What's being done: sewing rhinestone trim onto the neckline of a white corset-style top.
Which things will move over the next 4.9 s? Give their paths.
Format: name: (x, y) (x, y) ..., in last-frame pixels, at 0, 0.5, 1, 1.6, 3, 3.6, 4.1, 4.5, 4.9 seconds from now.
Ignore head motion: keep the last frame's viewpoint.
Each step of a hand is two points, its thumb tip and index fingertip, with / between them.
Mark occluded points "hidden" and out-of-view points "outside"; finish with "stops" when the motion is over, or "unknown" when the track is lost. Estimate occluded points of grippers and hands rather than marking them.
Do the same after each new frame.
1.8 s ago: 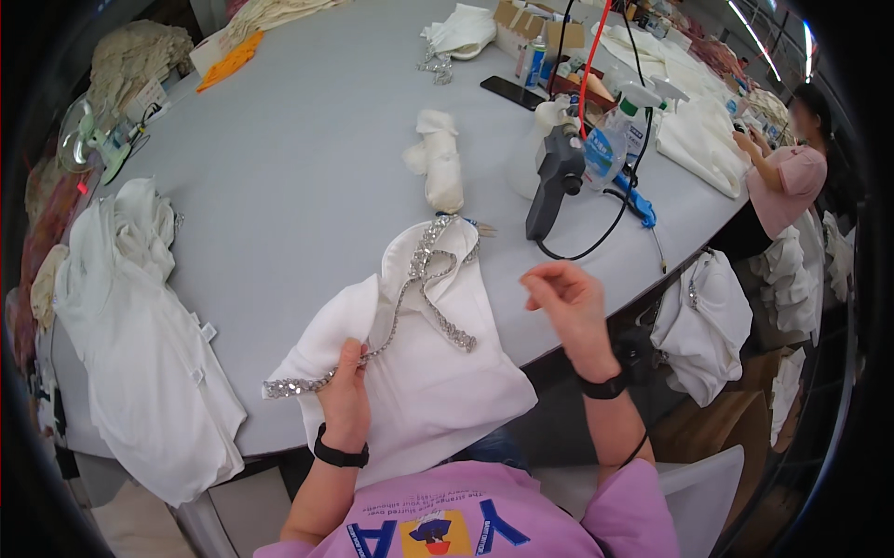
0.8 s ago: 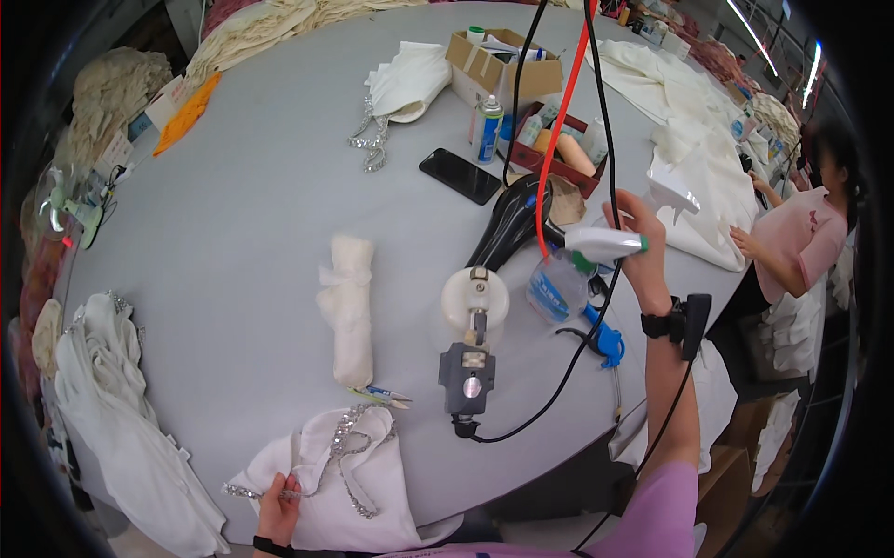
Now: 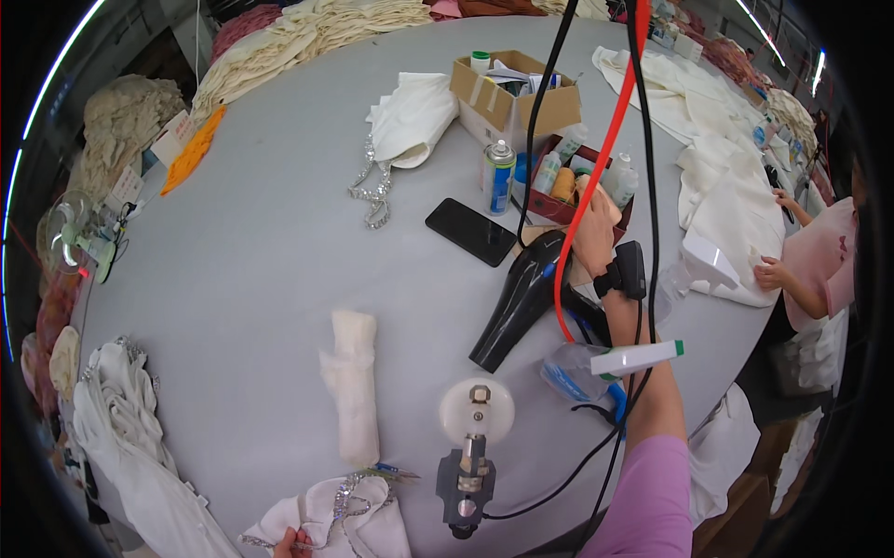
white corset top with rhinestone trim: (335, 523) (330, 520) (338, 521) (339, 524) (281, 553) outside stops
left hand: (288, 532)/(297, 532) (286, 536)/(291, 538) (289, 533)/(296, 535) (287, 522)/(288, 522) outside/(276, 539) outside/(273, 550) outside/(272, 553) stops
right hand: (581, 220)/(583, 192) (575, 180)/(577, 175) (595, 186)/(598, 190) (699, 343)/(695, 342) outside/(298, 555) outside stops

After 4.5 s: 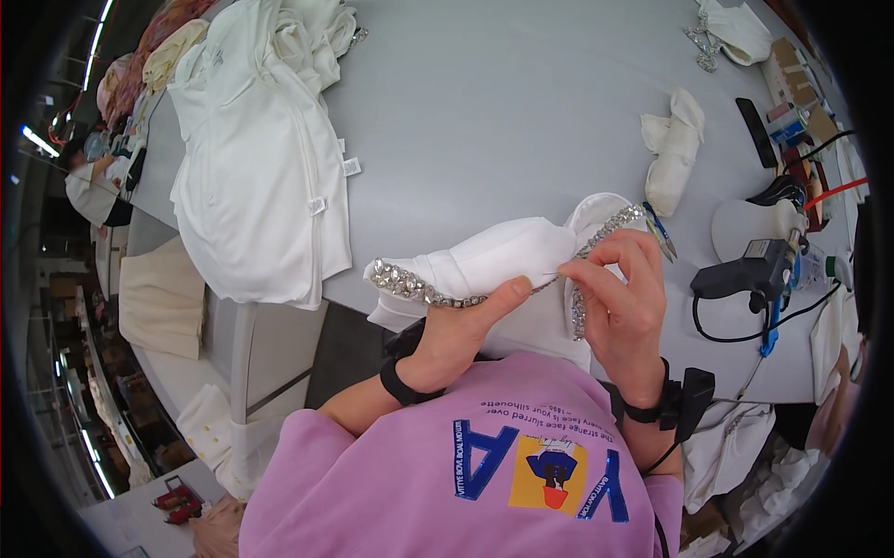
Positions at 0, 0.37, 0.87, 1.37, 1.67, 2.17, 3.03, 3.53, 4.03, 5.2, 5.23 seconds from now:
white corset top with rhinestone trim: (511, 268) (510, 270) (509, 272) (510, 272) (510, 273) (510, 275) (506, 271) (513, 263) (533, 279) (517, 278) (516, 278)
sewing needle with thread: (550, 273) (552, 275) (555, 276) (554, 278) (547, 282) (548, 284) (562, 292) (539, 280) hidden (572, 248) (567, 235)
left hand: (526, 283)/(522, 252) (525, 290)/(523, 261) (525, 289)/(525, 263) (526, 289)/(527, 263) (526, 291)/(527, 265) (530, 294)/(533, 268) (532, 286)/(545, 268) (530, 275)/(542, 260) (530, 250)/(547, 245) (508, 226)/(525, 220) (509, 232)/(527, 225)
right hand: (586, 282)/(579, 264) (589, 283)/(578, 269) (593, 284)/(579, 271) (590, 285)/(579, 275) (587, 286)/(573, 273) (579, 287)/(572, 275) (582, 292)/(586, 278) (561, 299)/(560, 280) (526, 381)/(517, 367) (582, 275)/(590, 268) (577, 259)/(583, 254)

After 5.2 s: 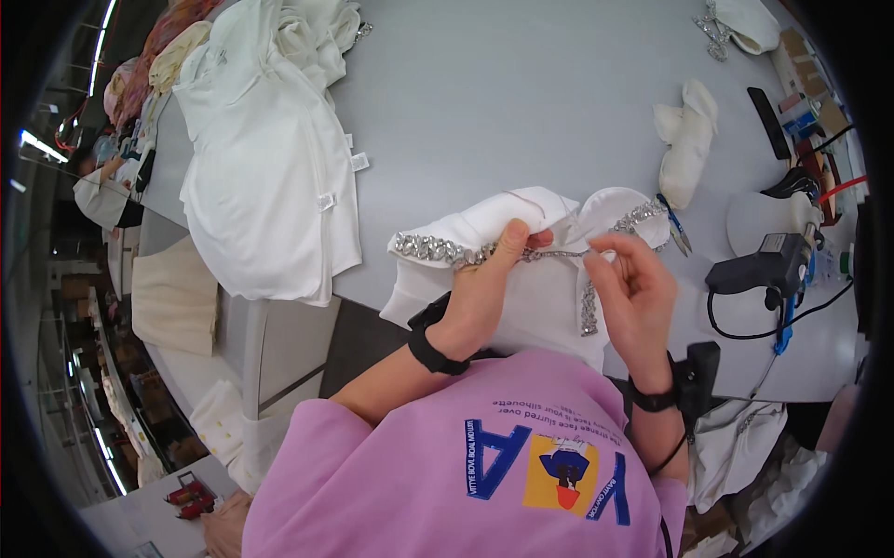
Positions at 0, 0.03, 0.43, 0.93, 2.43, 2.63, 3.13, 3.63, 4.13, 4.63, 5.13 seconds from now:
white corset top with rhinestone trim: (528, 273) (527, 274) (526, 274) (536, 277) (523, 247) (527, 253) (535, 259) (529, 258) stops
sewing needle with thread: (584, 243) (579, 229) (639, 216) (563, 233) hidden (550, 298) (566, 239) (602, 240) (572, 254) (559, 262) (561, 266)
left hand: (518, 220)/(536, 214) (520, 225)/(538, 219) (530, 238)/(533, 227) (534, 243)/(539, 230) (555, 227)/(560, 236) (546, 236)/(560, 244) (551, 251)/(562, 244) (544, 257)/(558, 260) (536, 263)/(546, 252) (541, 274)/(540, 256) (537, 278)/(545, 257)
right hand: (595, 270)/(603, 263) (589, 254)/(596, 248) (632, 219)/(630, 214) (574, 251)/(578, 234) (536, 312)/(537, 316) (559, 303)/(564, 302) (579, 248)/(583, 238) (612, 249)/(614, 241) (574, 261)/(580, 258) (567, 259)/(570, 269) (570, 260)/(572, 272)

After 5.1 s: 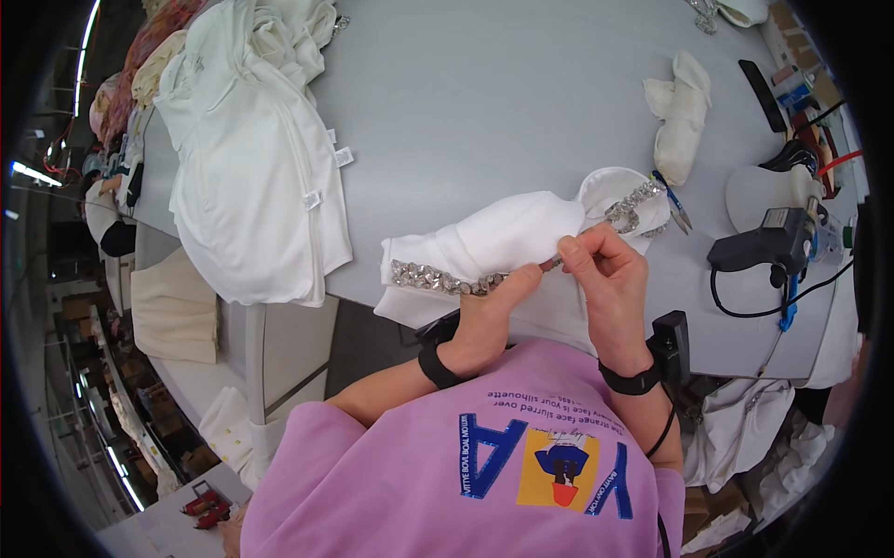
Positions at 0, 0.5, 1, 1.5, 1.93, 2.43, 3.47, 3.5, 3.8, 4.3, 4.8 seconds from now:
white corset top with rhinestone trim: (514, 254) (506, 248) (500, 248) (519, 265) (511, 265) (503, 224) stops
sewing needle with thread: (556, 251) (545, 238) (546, 233) (586, 230) (572, 240) (565, 249) (557, 270) (561, 267) (624, 232) (682, 223) (689, 226)
left hand: (532, 265)/(539, 242) (517, 248)/(524, 226) (515, 245)/(520, 222) (498, 232)/(500, 217) (489, 222)/(492, 217) (531, 267)/(535, 239) (451, 178)/(466, 190) (451, 177)/(466, 190) (449, 177)/(463, 189) (448, 175)/(464, 188) (461, 185)/(474, 187)
right hand: (565, 245)/(568, 257) (555, 248)/(563, 237) (560, 246)/(554, 232) (599, 239)/(595, 227) (587, 253)/(584, 243) (585, 259)/(573, 247) (569, 266)/(558, 270) (577, 265)/(566, 268) (635, 239)/(630, 236) (707, 228)/(702, 222) (722, 225)/(709, 221)

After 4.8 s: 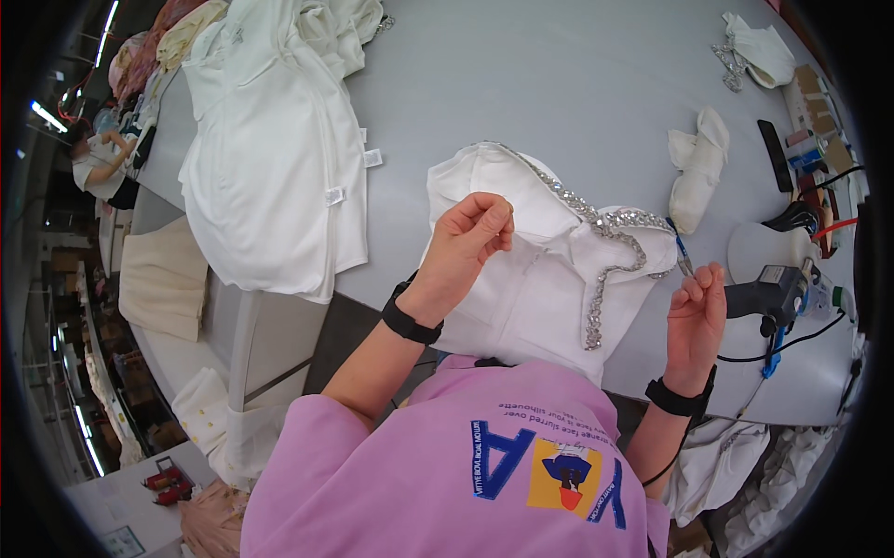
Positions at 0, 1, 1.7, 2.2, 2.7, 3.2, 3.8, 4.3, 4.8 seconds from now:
sewing needle with thread: (697, 273) (655, 285) (576, 280) (580, 288) (580, 284) (574, 286) (571, 292) (580, 293) (584, 294)
left hand: (496, 206)/(507, 210) (527, 232)/(546, 242) (569, 295)/(578, 291) (573, 275)/(586, 300) (578, 310)/(579, 313) (569, 303)/(575, 296) (562, 292)/(566, 284) (563, 297)/(573, 281) (562, 293)/(566, 290)
right hand: (724, 276)/(714, 271) (657, 289)/(650, 296) (583, 286)/(584, 273) (595, 295)/(591, 288) (591, 283)/(586, 280) (582, 287)/(578, 280) (585, 293)/(583, 285) (594, 295)/(582, 291) (593, 309)/(593, 298)

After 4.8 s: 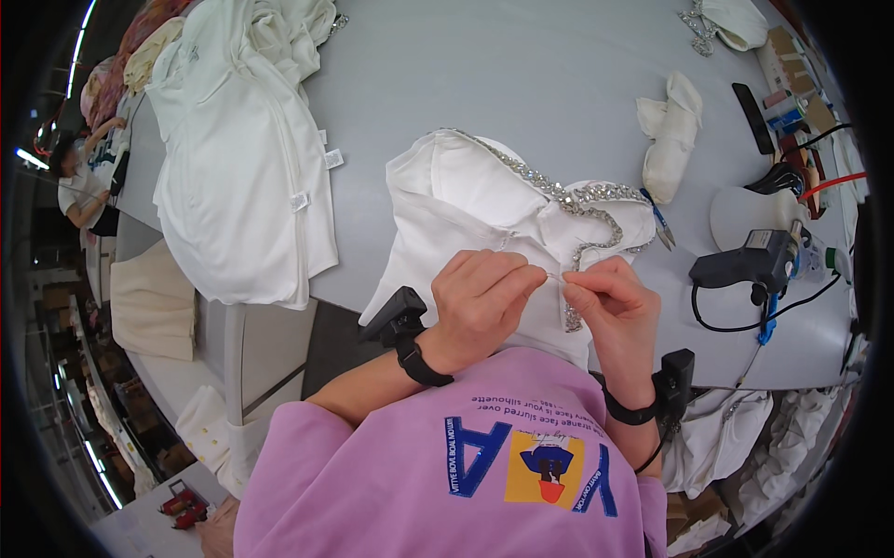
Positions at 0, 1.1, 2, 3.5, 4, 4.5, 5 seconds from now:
white corset top with rhinestone trim: (500, 239) (500, 239) (500, 239) (500, 239) (507, 249) (489, 274) (486, 278)
sewing needle with thread: (556, 278) (590, 288) (594, 267) (700, 238) (632, 283) (544, 314) (508, 254)
left hand: (533, 278)/(535, 275) (578, 299)/(580, 288) (544, 255)/(574, 283) (413, 143)/(427, 137) (437, 171)/(447, 178) (444, 261)/(429, 254) (449, 275)/(427, 255)
right hand: (567, 293)/(565, 281) (597, 282)/(593, 278) (605, 268)/(602, 269) (698, 250)/(698, 247) (635, 292)/(636, 280) (555, 321)/(565, 317) (522, 265)/(521, 255)

